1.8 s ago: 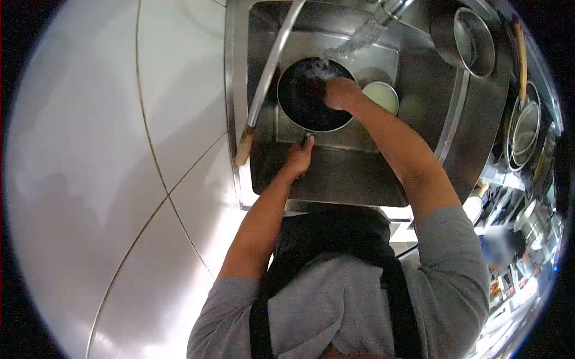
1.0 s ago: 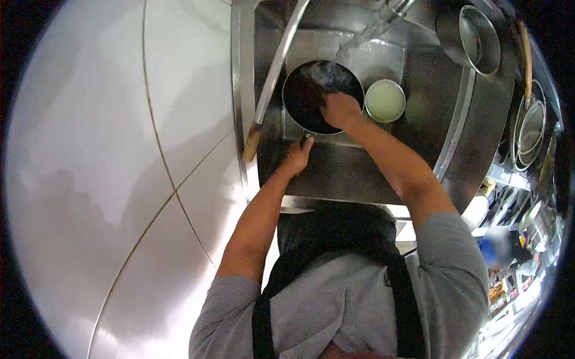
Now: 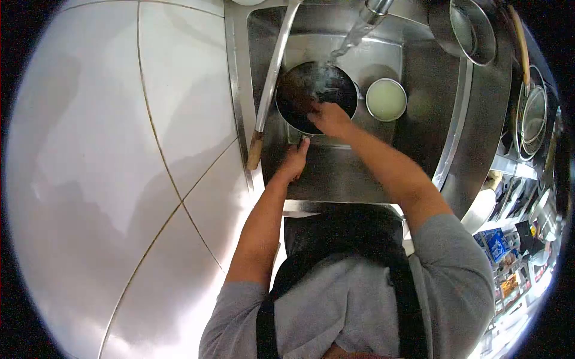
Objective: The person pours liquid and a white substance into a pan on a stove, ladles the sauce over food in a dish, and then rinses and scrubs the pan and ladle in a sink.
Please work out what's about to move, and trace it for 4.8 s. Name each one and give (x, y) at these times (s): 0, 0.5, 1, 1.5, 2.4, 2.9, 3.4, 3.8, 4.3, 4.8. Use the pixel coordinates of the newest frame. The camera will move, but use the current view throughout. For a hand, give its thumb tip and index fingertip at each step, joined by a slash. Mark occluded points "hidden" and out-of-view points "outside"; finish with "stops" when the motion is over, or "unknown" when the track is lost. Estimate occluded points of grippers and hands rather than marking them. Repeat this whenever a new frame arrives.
black frying pan with olive exterior: (315, 98) (314, 100) (319, 93) (306, 52) (307, 93) (317, 86) (332, 114) (330, 96) (344, 88) (353, 99)
brown bamboo wok brush: (304, 104) (319, 118) (328, 70) (417, 96) (329, 110) (338, 136) (369, 120) (371, 116) (354, 125) (347, 102)
left hand: (307, 139)/(303, 147) (305, 140)/(295, 144) (322, 121)/(333, 129) (329, 39)/(342, 39) (312, 140)/(303, 143) (325, 152)/(314, 150) (333, 180)/(323, 182) (325, 162)/(314, 164) (334, 153)/(324, 154) (341, 168)/(332, 167)
right hand: (313, 115)/(313, 105) (325, 122)/(338, 120) (348, 78)/(357, 72) (426, 124)/(427, 109) (336, 126)/(341, 121) (352, 142)/(353, 133) (373, 152)/(366, 131) (374, 142)/(368, 127) (374, 138)/(366, 118) (356, 136)/(350, 115)

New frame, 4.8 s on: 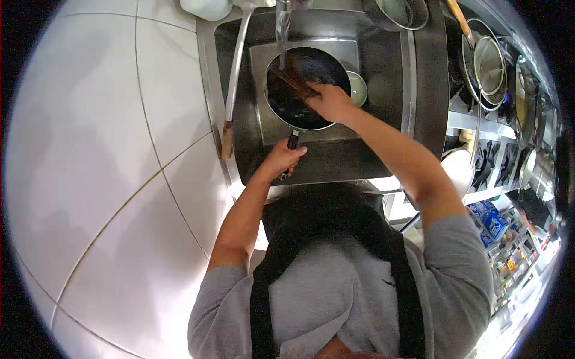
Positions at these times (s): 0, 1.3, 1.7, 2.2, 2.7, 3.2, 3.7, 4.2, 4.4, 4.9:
black frying pan with olive exterior: (307, 86) (299, 109) (294, 96) (286, 94) (288, 96) (282, 96) (286, 98) stops
brown bamboo wok brush: (300, 87) (308, 91) (314, 88) (302, 104) (290, 112) (279, 103) (283, 107) (285, 113) (285, 102) (284, 112)
left hand: (305, 148)/(298, 150) (299, 170)/(292, 173) (295, 150)/(289, 152) (296, 138)/(290, 142) (290, 141)/(280, 138) (288, 142)/(278, 139) (288, 144)/(277, 142) stops
right hand: (312, 114)/(305, 99) (328, 110)/(318, 91) (326, 109)/(323, 98) (316, 112)/(314, 107) (301, 123)/(303, 121) (292, 112)/(295, 111) (297, 120)/(298, 119) (296, 122)/(298, 122) (296, 115)/(298, 114) (293, 125)/(293, 124)

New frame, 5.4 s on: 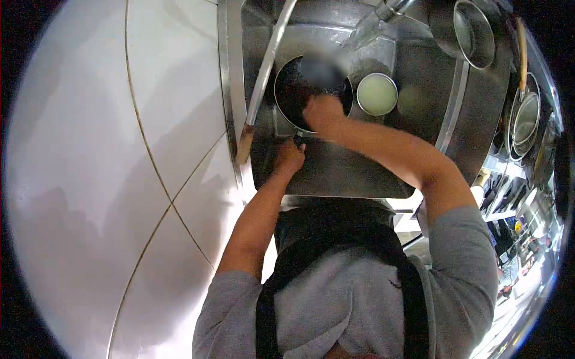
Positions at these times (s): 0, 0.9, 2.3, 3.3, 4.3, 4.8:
black frying pan with olive exterior: (313, 91) (315, 92) (324, 96) stops
brown bamboo wok brush: (303, 103) (313, 95) (324, 125) (320, 122) (318, 108) (326, 106)
right hand: (316, 116)/(317, 114) (323, 118)/(325, 119) (331, 140)/(332, 140) (326, 137)/(326, 134) (326, 131)/(327, 129) (343, 125)/(341, 115)

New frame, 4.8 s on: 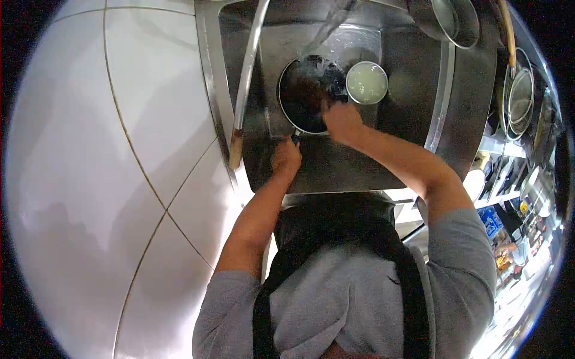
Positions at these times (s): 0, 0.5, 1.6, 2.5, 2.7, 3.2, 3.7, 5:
black frying pan with olive exterior: (312, 94) (313, 95) (299, 137) (286, 47) (287, 45) (297, 54) (294, 59) (315, 37)
brown bamboo wok brush: (315, 102) (321, 126) (384, 148) stops
gray scouring pad: (446, 17) (446, 17) (446, 17) (437, 2) outside (437, 9) hidden (453, 12)
left hand: (296, 145)/(288, 140) (295, 146)/(287, 142) (307, 203)/(298, 201) (304, 40)/(316, 43) (301, 26)/(309, 27) (301, 66)/(312, 67) (298, 96)/(319, 90) (293, 21)/(302, 21)
right hand: (333, 120)/(330, 110) (349, 133)/(339, 119) (378, 147)/(381, 138) (438, 6)/(445, 1) (445, 1)/outside (443, 29)/(446, 19) (310, 92)/(310, 94) (416, 15)/(426, 8)

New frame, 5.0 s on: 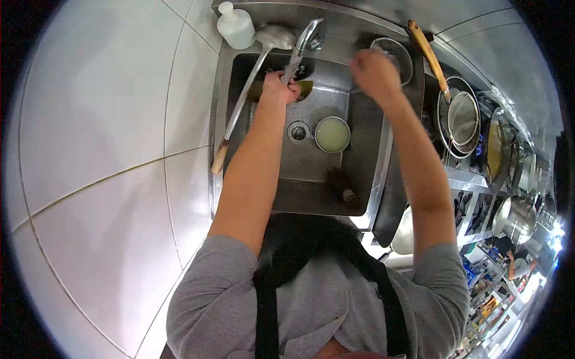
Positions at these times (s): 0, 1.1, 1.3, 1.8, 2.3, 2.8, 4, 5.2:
black frying pan with olive exterior: (292, 86) (285, 120) (280, 114) (316, 129) (320, 134) (332, 147) (338, 93) (297, 148)
left hand: (280, 73)/(285, 73) (284, 155)/(278, 150) (280, 153)/(274, 147) (299, 190)/(295, 188) (299, 204)/(295, 200) (331, 169)/(328, 178) (349, 130)/(346, 142) (264, 194)/(261, 189)
right hand: (349, 62)/(359, 58) (285, 81)/(274, 88) (282, 86)/(276, 91) (297, 103)/(294, 107) (284, 115)/(282, 121) (342, 148)/(341, 140) (386, 99)/(385, 91) (218, 139)/(219, 126)

